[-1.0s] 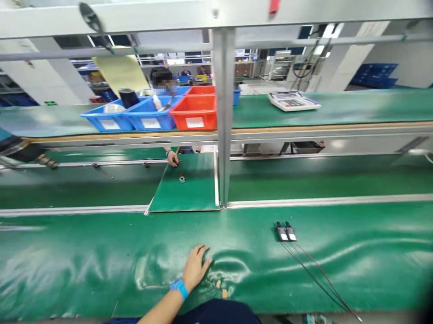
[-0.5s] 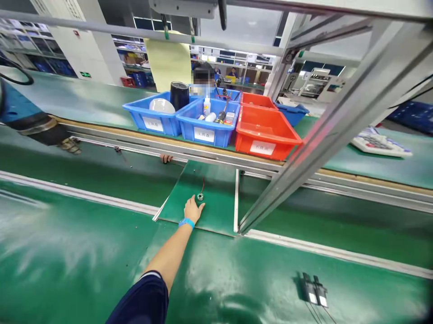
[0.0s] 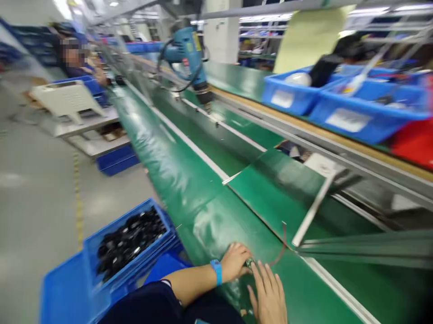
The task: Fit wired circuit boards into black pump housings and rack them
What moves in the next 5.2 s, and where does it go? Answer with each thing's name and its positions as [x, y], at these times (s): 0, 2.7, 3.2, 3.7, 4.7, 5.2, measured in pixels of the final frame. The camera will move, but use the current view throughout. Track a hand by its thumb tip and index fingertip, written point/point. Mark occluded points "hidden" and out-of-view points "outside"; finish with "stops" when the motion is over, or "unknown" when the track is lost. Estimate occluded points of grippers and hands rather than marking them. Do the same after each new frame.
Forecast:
round circuit board with red wires: [249, 264] hidden hidden [218, 255] outside outside
black pump housing: hidden hidden [121, 224] [204, 204] [239, 301] outside
left hand: [254, 271]/[254, 256] [140, 231]/[135, 226] [127, 221]/[119, 221] [200, 215]/[210, 206] [241, 316]/[243, 261] outside/[256, 297]

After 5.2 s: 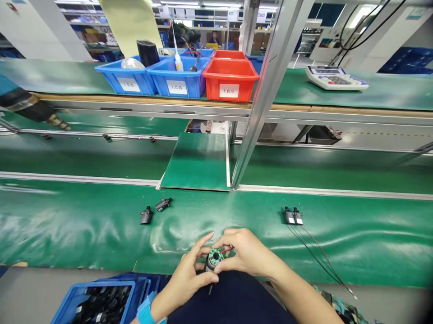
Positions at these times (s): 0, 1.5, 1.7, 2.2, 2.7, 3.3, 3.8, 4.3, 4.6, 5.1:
black pump housing: [212, 265] [238, 225] [258, 216] [279, 209] [272, 205] [274, 207] outside hidden hidden hidden
assembled black pump with wires: [289, 216] [289, 216] [289, 216] [289, 216] [284, 211] [277, 209] outside hidden hidden hidden
left hand: [217, 277]/[212, 234] [233, 228]/[239, 226] [255, 216]/[262, 218] [277, 214]/[281, 206] [267, 223]/[264, 205] [273, 222]/[261, 210] outside outside unknown

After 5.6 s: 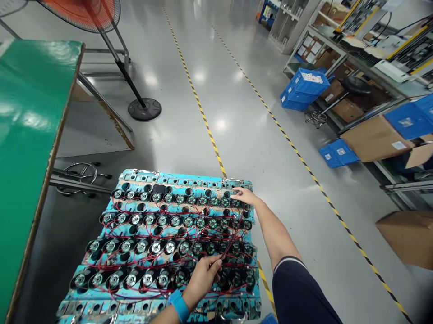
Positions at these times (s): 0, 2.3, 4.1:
left hand: [224, 260]/[225, 266] [225, 218]/[225, 218] outside
right hand: [232, 197]/[233, 189] [247, 215]/[246, 214] outside

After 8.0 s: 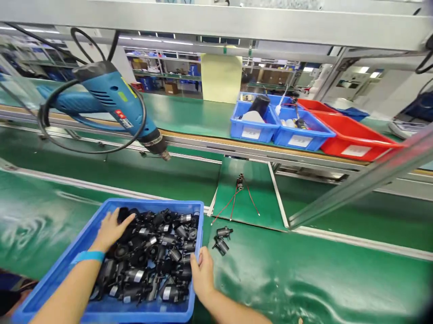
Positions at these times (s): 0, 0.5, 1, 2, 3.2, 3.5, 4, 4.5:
blue bin of black pump housings: [129, 259] [157, 264] [136, 241] stops
black pump housing: hidden hidden hidden [187, 220] [262, 297] [269, 305] [249, 286] [247, 276]
round circuit board with red wires: hidden hidden hidden [238, 188] [267, 293] [271, 303] [248, 284] hidden
left hand: [131, 217]/[116, 212] [126, 304]/[118, 300] [143, 262]/[125, 255] [193, 224]/[182, 223] [268, 310]/[263, 284] [273, 322]/[257, 281] [251, 297]/[257, 293] [239, 280]/[242, 270]
right hand: [195, 254]/[199, 262] [199, 267]/[205, 271] [207, 256]/[212, 260] [235, 188]/[237, 185] [270, 318]/[274, 291] outside/[266, 283] [256, 297]/[250, 281] [252, 280]/[248, 271]

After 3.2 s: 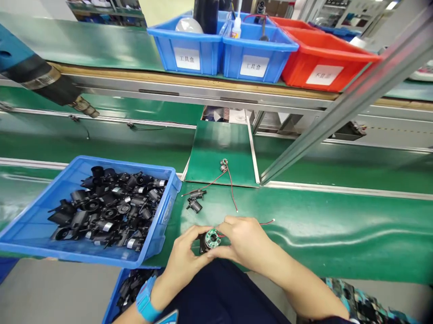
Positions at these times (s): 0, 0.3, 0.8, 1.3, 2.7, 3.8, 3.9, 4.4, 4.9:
black pump housing: [194, 205] [194, 205] [194, 205] [194, 205] [202, 219] [206, 236] [202, 235] [202, 223] [222, 214]
black pump housing: [206, 243] [204, 251] [205, 236] [213, 227] [221, 223] stops
round circuit board with red wires: [212, 238] [207, 247] [208, 233] hidden hidden hidden hidden hidden hidden
round circuit board with red wires: [225, 162] [225, 162] [225, 162] [225, 162] [212, 199] [206, 236] [206, 233] [203, 222] hidden
left hand: [215, 251]/[213, 232] [213, 260]/[201, 231] [211, 242]/[217, 239] [207, 231]/[211, 223] [205, 225]/[203, 210] [203, 246]/[210, 243] [201, 243]/[207, 241] [204, 227]/[202, 217] [212, 211]/[214, 205]
right hand: [209, 257]/[221, 236] [204, 277]/[206, 232] [213, 242]/[209, 231] [218, 229]/[216, 223] [217, 208]/[215, 189] [205, 250]/[202, 236] [204, 245]/[200, 233] [207, 228]/[200, 215] [229, 214]/[227, 209]

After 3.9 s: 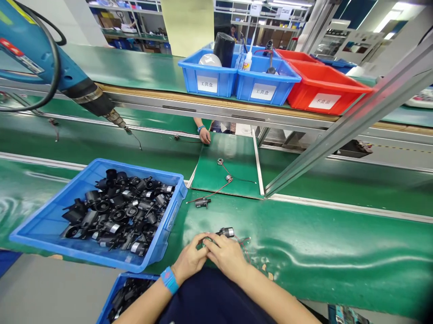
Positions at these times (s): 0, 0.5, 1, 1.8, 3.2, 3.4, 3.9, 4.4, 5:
black pump housing: [205, 243] [206, 231] [226, 223] [226, 226] [226, 226] [226, 226] [226, 226] [226, 226] [220, 220]
black pump housing: [202, 202] [202, 202] [202, 202] [198, 210] [200, 239] [200, 239] [208, 215] [229, 217] [229, 220]
black pump housing: [226, 233] [226, 233] [226, 233] [226, 233] [226, 233] [226, 233] [226, 233] [225, 238] [212, 222]
round circuit board with red wires: [210, 240] [207, 229] hidden hidden hidden hidden hidden hidden hidden
left hand: [204, 251]/[210, 250] [207, 235]/[206, 225] [216, 219]/[218, 213] [202, 211]/[198, 205] [203, 251]/[211, 247] [198, 249]/[205, 245] [205, 226]/[203, 212] [217, 237]/[222, 236] [211, 231]/[212, 223]
right hand: [207, 253]/[204, 241] [210, 236]/[205, 222] [233, 224]/[231, 219] [229, 179]/[230, 176] [202, 253]/[203, 238] [199, 249]/[199, 238] [211, 217]/[210, 207] [233, 222]/[234, 221] [225, 232]/[226, 215]

